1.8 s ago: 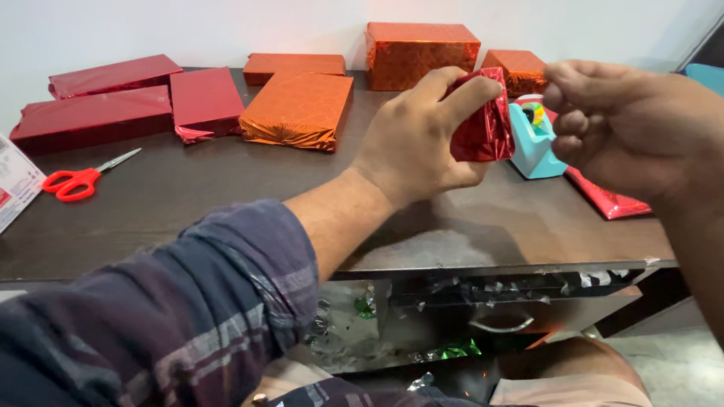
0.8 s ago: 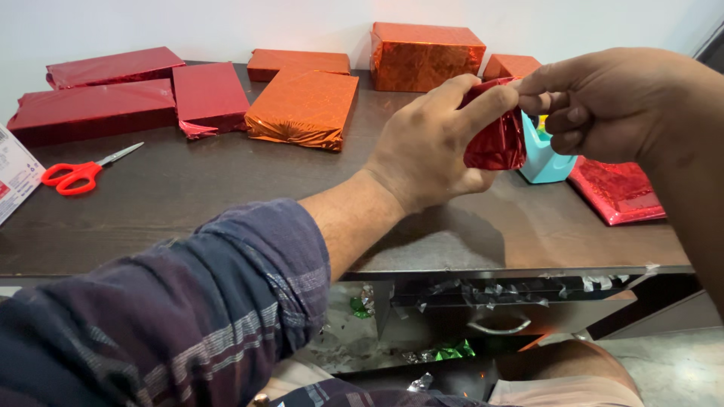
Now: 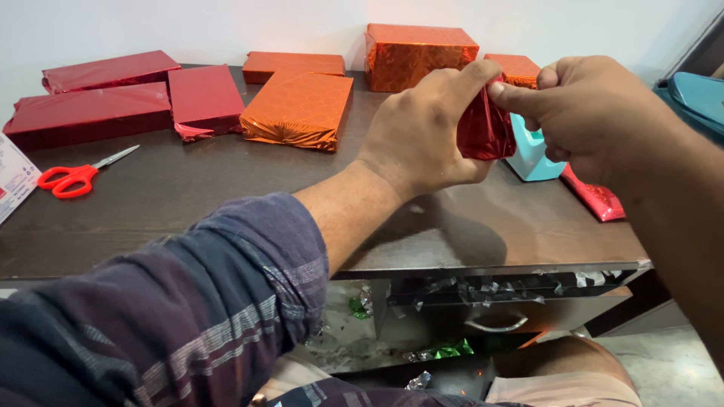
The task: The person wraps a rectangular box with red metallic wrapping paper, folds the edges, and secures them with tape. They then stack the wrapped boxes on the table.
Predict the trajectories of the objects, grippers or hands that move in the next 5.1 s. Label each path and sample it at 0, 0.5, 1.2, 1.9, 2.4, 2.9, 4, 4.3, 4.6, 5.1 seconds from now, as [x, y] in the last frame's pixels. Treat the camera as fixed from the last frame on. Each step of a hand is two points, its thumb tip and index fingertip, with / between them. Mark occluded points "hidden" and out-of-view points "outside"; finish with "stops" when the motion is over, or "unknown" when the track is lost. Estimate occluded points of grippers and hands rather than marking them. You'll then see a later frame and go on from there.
red foil-wrapped rectangular box: [484, 127] [483, 121] [472, 114] [476, 176] [477, 181] [442, 113] [444, 207] [462, 219] [487, 229] [470, 200]
left hand: [484, 159]/[495, 72] [489, 158]/[494, 67] [498, 140]/[456, 52] [513, 110]/[506, 112] [528, 111]/[518, 109] [390, 96]/[393, 96] [380, 111]/[384, 116] [405, 126]/[429, 134] [411, 165]/[430, 158] [378, 92]/[387, 99]
right hand: [497, 88]/[536, 105] [501, 114]/[534, 118] [497, 120]/[520, 87] [539, 121]/[527, 89] [538, 93]/[513, 98] [577, 105]/[538, 142] [452, 192]/[428, 184] [461, 189]/[440, 201] [462, 190]/[451, 212] [478, 163]/[446, 172]

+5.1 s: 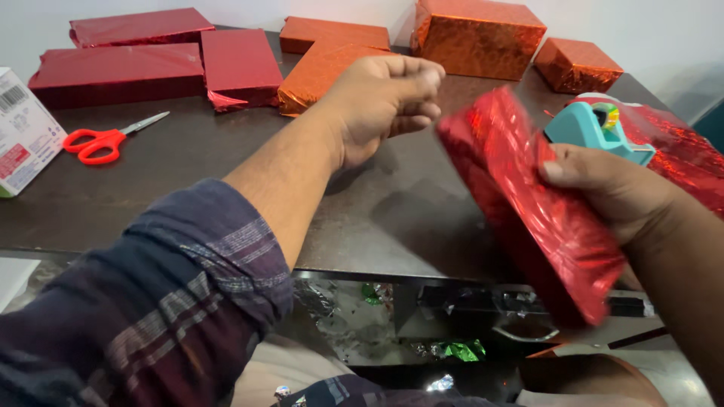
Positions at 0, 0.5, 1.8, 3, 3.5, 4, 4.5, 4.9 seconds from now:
red foil-wrapped rectangular box: [529, 206] [545, 118] [527, 132] [521, 141] [520, 143] [516, 138] [516, 142] [517, 150]
left hand: [442, 74]/[447, 82] [558, 62]/[552, 66] [543, 43]/[506, 8] [573, 47]/[547, 81] [557, 66]/[534, 77] [565, 63]/[467, 7] [554, 62]/[476, 44] [537, 56]/[474, 41]
right hand: [548, 166]/[504, 171] [569, 126]/[547, 102] [589, 71]/[602, 81] [562, 100]/[555, 86] [609, 66]/[603, 59] [581, 78]/[564, 83] [576, 84]/[552, 83] [566, 89]/[550, 104]

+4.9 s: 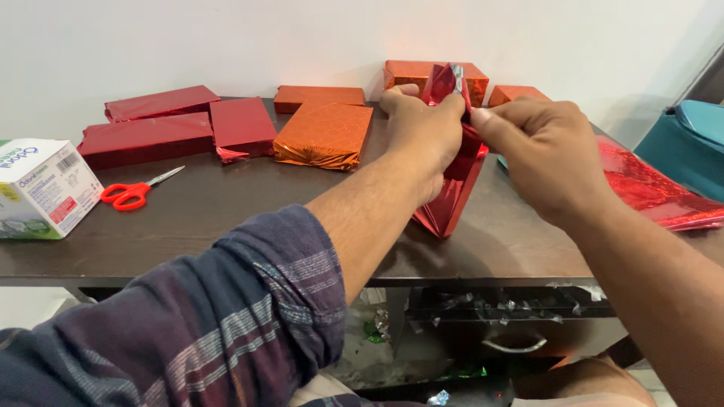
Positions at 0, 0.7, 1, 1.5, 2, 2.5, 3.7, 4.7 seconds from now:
left hand: [459, 98]/[416, 91] [462, 103]/[422, 83] [453, 104]/[432, 88] [447, 96]/[432, 89] [448, 102]/[458, 102] [447, 98]/[455, 94] [450, 93]/[443, 107] [450, 106]/[449, 102]
right hand: [480, 119]/[475, 131] [471, 130]/[478, 130] [479, 104]/[465, 106] [476, 111]/[459, 101] [480, 109]/[470, 109] [475, 99]/[460, 103] [489, 104]/[468, 104] [472, 113]/[459, 106]

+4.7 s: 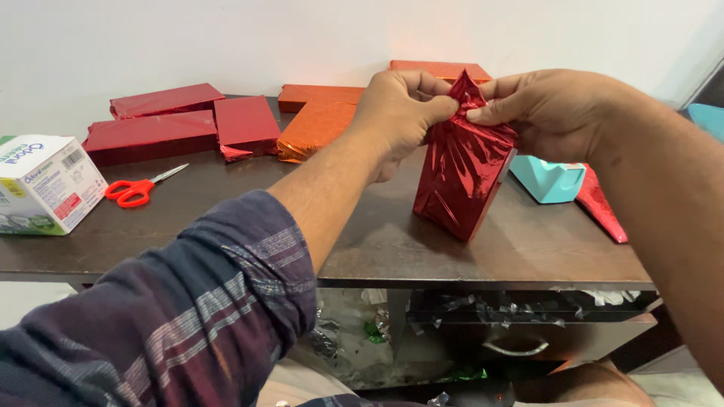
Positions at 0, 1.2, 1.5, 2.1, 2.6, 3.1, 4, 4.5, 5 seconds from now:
left hand: [456, 103]/[455, 99] [472, 123]/[475, 116] [460, 100]/[470, 86] [467, 110]/[470, 110] [469, 116]/[476, 108] [468, 113]/[468, 108] [467, 110]/[473, 107] [462, 139]/[469, 123] [461, 145]/[456, 91]
right hand: [478, 111]/[464, 103] [492, 97]/[482, 97] [490, 94]/[500, 85] [492, 111]/[481, 106] [489, 106]/[487, 109] [486, 110]/[484, 113] [488, 129]/[481, 125] [488, 112]/[491, 115] [466, 118]/[470, 125]

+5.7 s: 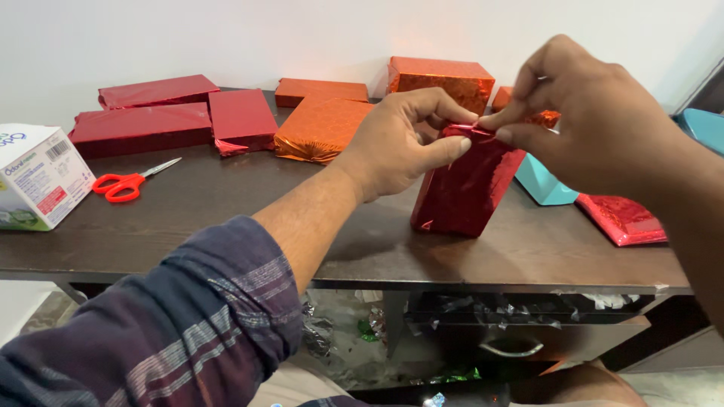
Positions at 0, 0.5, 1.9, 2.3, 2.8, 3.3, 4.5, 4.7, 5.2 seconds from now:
red foil-wrapped rectangular box: [467, 181] [507, 170] [488, 138] [485, 138] [485, 136] [492, 117] [482, 143] [483, 144] [483, 155]
left hand: [467, 146]/[474, 126] [510, 163]/[519, 143] [484, 158]/[488, 156] [481, 157]/[484, 156] [479, 156]/[484, 154] [482, 127]/[484, 112] [503, 149]/[499, 131] [505, 150]/[501, 132] [497, 162]/[496, 145]
right hand: [506, 133]/[521, 123] [526, 164]/[525, 129] [559, 179]/[570, 175] [551, 173]/[555, 170] [557, 169]/[567, 191] [569, 175]/[571, 189] [536, 111]/[527, 120] [533, 112]/[534, 119] [530, 127]/[534, 133]

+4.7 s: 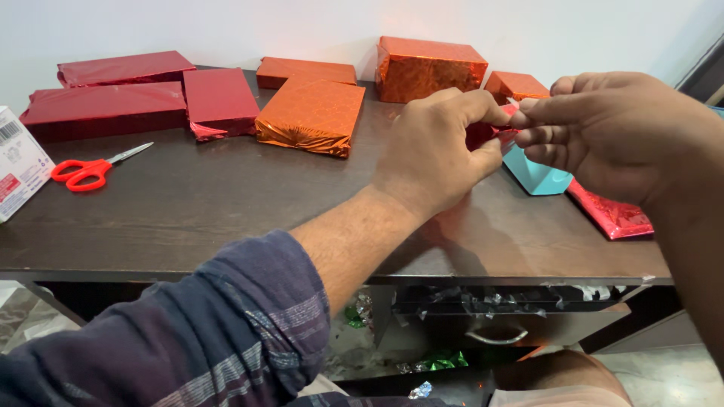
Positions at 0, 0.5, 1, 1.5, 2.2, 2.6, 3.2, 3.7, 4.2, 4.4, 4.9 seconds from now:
red foil-wrapped rectangular box: [484, 133] [484, 146] [482, 138] [474, 152] [475, 145] [479, 148] [485, 116] [445, 155] [456, 159] [442, 186] [441, 203]
left hand: [508, 141]/[504, 121] [499, 154]/[498, 135] [501, 142]/[506, 113] [486, 126]/[485, 99] [470, 120]/[464, 86] [475, 124]/[465, 83] [463, 124]/[462, 53] [426, 188]/[411, 102] [409, 183]/[394, 122] [422, 201]/[389, 103] [408, 239]/[382, 134]
right hand: [535, 101]/[536, 108] [529, 116]/[533, 123] [514, 126]/[531, 131] [487, 111]/[541, 115] [511, 138]/[558, 129] [498, 169]/[537, 159] [515, 188]/[532, 195] [549, 179]/[563, 185] [452, 194]/[516, 144] [476, 219]/[482, 151] [484, 239]/[461, 164]

